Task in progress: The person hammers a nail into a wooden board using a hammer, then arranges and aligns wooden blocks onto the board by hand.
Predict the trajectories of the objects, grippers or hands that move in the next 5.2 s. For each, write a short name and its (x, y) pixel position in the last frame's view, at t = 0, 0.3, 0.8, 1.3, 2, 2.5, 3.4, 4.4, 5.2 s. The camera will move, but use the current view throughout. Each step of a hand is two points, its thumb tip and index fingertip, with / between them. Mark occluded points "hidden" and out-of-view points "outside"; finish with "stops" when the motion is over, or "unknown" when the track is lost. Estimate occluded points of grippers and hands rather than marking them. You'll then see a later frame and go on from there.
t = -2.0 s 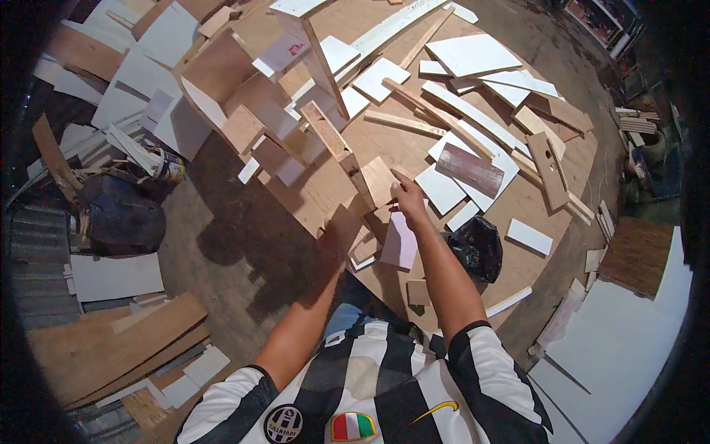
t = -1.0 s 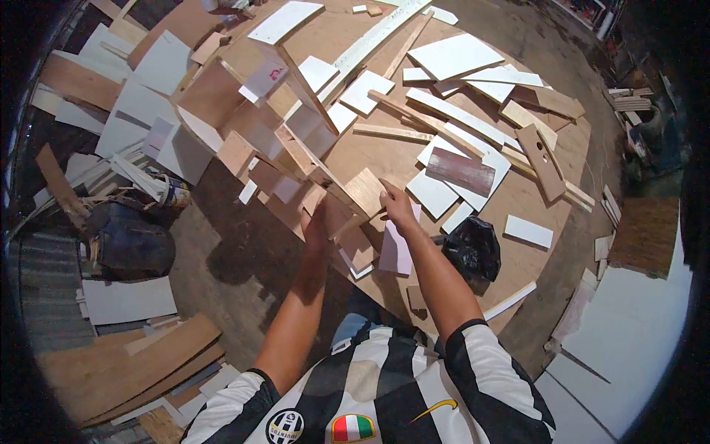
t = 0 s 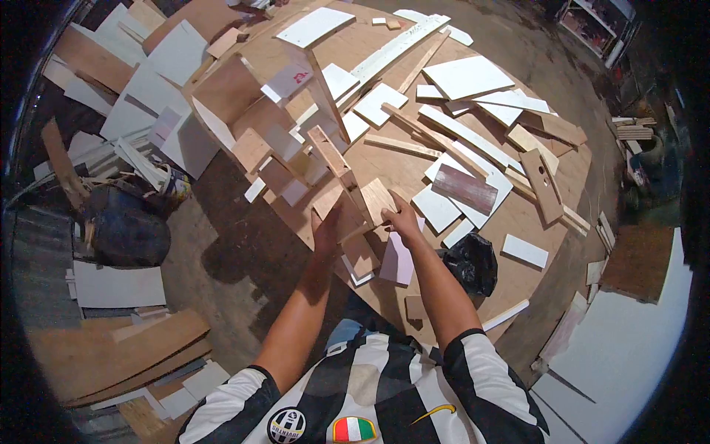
long white-faced plank with crosspiece: (342, 178) (345, 177) (350, 180) (343, 182) (343, 182) (343, 182) (310, 180) (382, 187) (355, 217)
small plywood block: (377, 201) (378, 201) (382, 204) (408, 233) (426, 258) (432, 259) stops
small plywood block: (327, 201) (327, 201) (328, 207) (352, 256) (366, 263) stops
left hand: (337, 206)/(332, 196) (337, 205)/(332, 196) (335, 213)/(331, 204) (342, 246)/(340, 242) (358, 258)/(349, 255) (373, 250)/(366, 249) (350, 222)/(345, 215) (351, 218)/(353, 213) (328, 244)/(329, 239)
right hand: (381, 212)/(388, 192) (382, 212)/(388, 191) (385, 214)/(391, 196) (414, 243)/(423, 231) (430, 272)/(442, 257) (393, 281)/(398, 261) (397, 264)/(412, 250) (334, 250)/(332, 254) (301, 285)/(304, 274)

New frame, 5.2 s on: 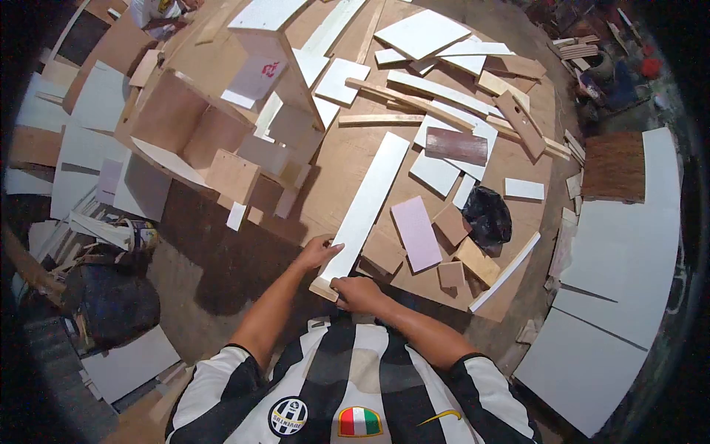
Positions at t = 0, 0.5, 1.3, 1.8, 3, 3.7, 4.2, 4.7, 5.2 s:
long white-faced plank with crosspiece: (364, 209) (360, 195) (368, 195) (366, 191) (366, 191) (366, 191) (366, 191) (366, 191) (371, 185)
small plywood block: (451, 224) (451, 224) (451, 224) (459, 218) (367, 251) (342, 232) (345, 233) (343, 242) (353, 226)
small plywood block: (383, 251) (384, 251) (396, 251) (412, 256) stops
left hand: (343, 246)/(338, 240) (332, 230)/(330, 227) (345, 227)/(337, 219) (396, 218)/(390, 213) (362, 248)/(360, 247) (358, 242)/(353, 240) (355, 243)/(355, 238) (352, 251)/(341, 250) (343, 246)/(333, 239)
right hand: (336, 300)/(334, 288) (351, 262)/(343, 246) (396, 269)/(402, 236) (452, 236)/(465, 217) (387, 269)/(370, 243) (358, 244)/(355, 235) (358, 243)/(362, 239) (362, 243)/(364, 240) (364, 236)/(370, 233)

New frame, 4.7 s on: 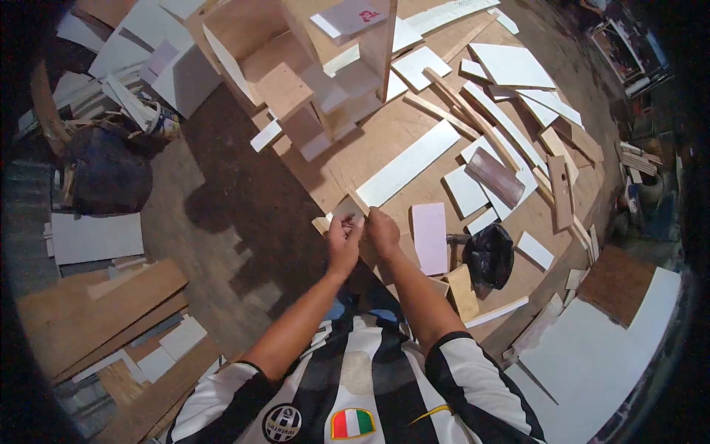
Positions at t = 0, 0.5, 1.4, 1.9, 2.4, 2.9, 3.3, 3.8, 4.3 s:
long white-faced plank with crosspiece: (402, 169) (402, 173) (386, 183) (383, 182) (374, 187) (378, 188) (382, 185) (393, 187) (391, 194)
small plywood block: (353, 208) (369, 199) (366, 214) (361, 216) (364, 220) (358, 225) (365, 223) hidden hidden
left hand: (357, 219)/(348, 214) (349, 214)/(342, 203) (345, 238)/(340, 222) (340, 235)/(341, 221) (328, 231)/(335, 210) (330, 233)/(341, 211) (343, 234)/(351, 216) (355, 232)/(354, 204) (343, 230)/(347, 198)
right hand: (368, 220)/(372, 218) (373, 214)/(381, 214) (365, 227)/(366, 227) (362, 232)/(367, 229) (359, 230)/(365, 219) (358, 235)/(363, 220) (361, 225)/(365, 216) (361, 230)/(370, 225) (355, 234)/(367, 228)

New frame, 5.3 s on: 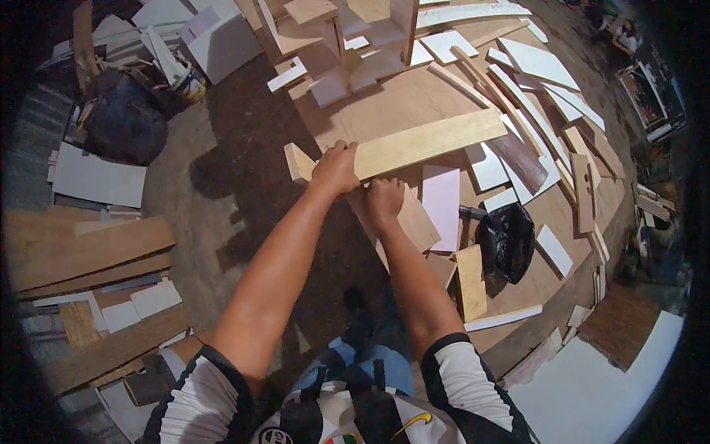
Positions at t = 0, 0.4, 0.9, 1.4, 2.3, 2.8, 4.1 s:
right hand: (372, 185)/(373, 190) (374, 185)/(375, 188) (370, 188)/(375, 189) (375, 192)/(385, 178) (372, 181)/(360, 138) (373, 183)/(356, 142) (422, 252)/(440, 214)

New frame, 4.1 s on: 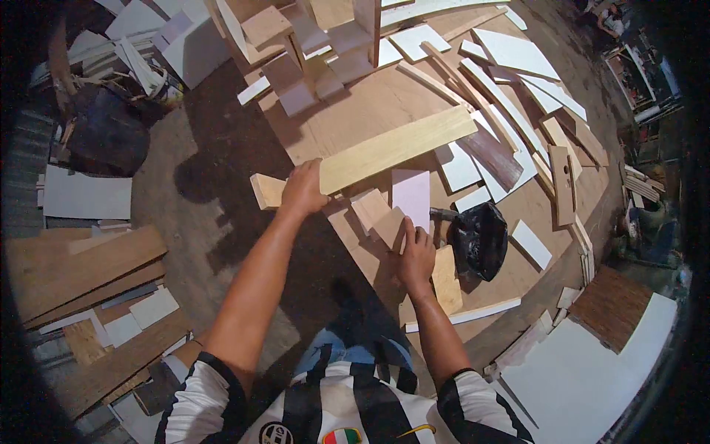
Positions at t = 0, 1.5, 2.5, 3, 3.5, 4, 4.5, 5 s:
black plastic bag: (479, 240) (476, 237) (493, 198) (495, 230) (503, 218) stops
dark reddish-brown board: (489, 155) (489, 155) (489, 155) (489, 155) (489, 155) (499, 150) (523, 144) (523, 145)
wide white panel: (499, 189) (499, 189) (499, 189) (499, 189) (499, 189) (528, 163) (499, 130) (497, 128)
white rectangular panel: (458, 168) (458, 168) (458, 168) (458, 168) (458, 168) (458, 168) (458, 168) (490, 165)
narrow white board: (473, 199) (473, 199) (473, 199) (473, 199) (473, 199) (473, 199) (473, 199) (510, 184)
right hand: (396, 253)/(410, 218) (475, 229)/(481, 228) (498, 208)/(501, 195) (510, 233)/(520, 222) (445, 190)/(465, 178) (482, 172)/(492, 151) (501, 157)/(504, 140) (449, 177)/(448, 159)

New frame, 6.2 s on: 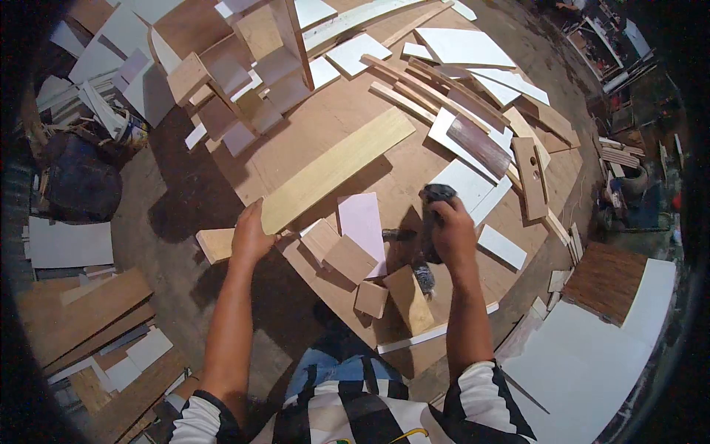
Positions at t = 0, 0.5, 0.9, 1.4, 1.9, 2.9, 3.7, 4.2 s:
long white-faced plank with crosspiece: (331, 173) (328, 171) (328, 172) (324, 174) (328, 174) (322, 180) (319, 186) (318, 186)
black plastic bag: (436, 216) (416, 203) (408, 199) (410, 203) (412, 212) stops
right hand: (432, 219)/(432, 205) (437, 207)/(443, 203) (405, 213)/(409, 200) (394, 198)/(399, 190) (424, 206)/(423, 197) (330, 247)/(329, 241) (279, 246)/(288, 243) (289, 243)/(287, 240)

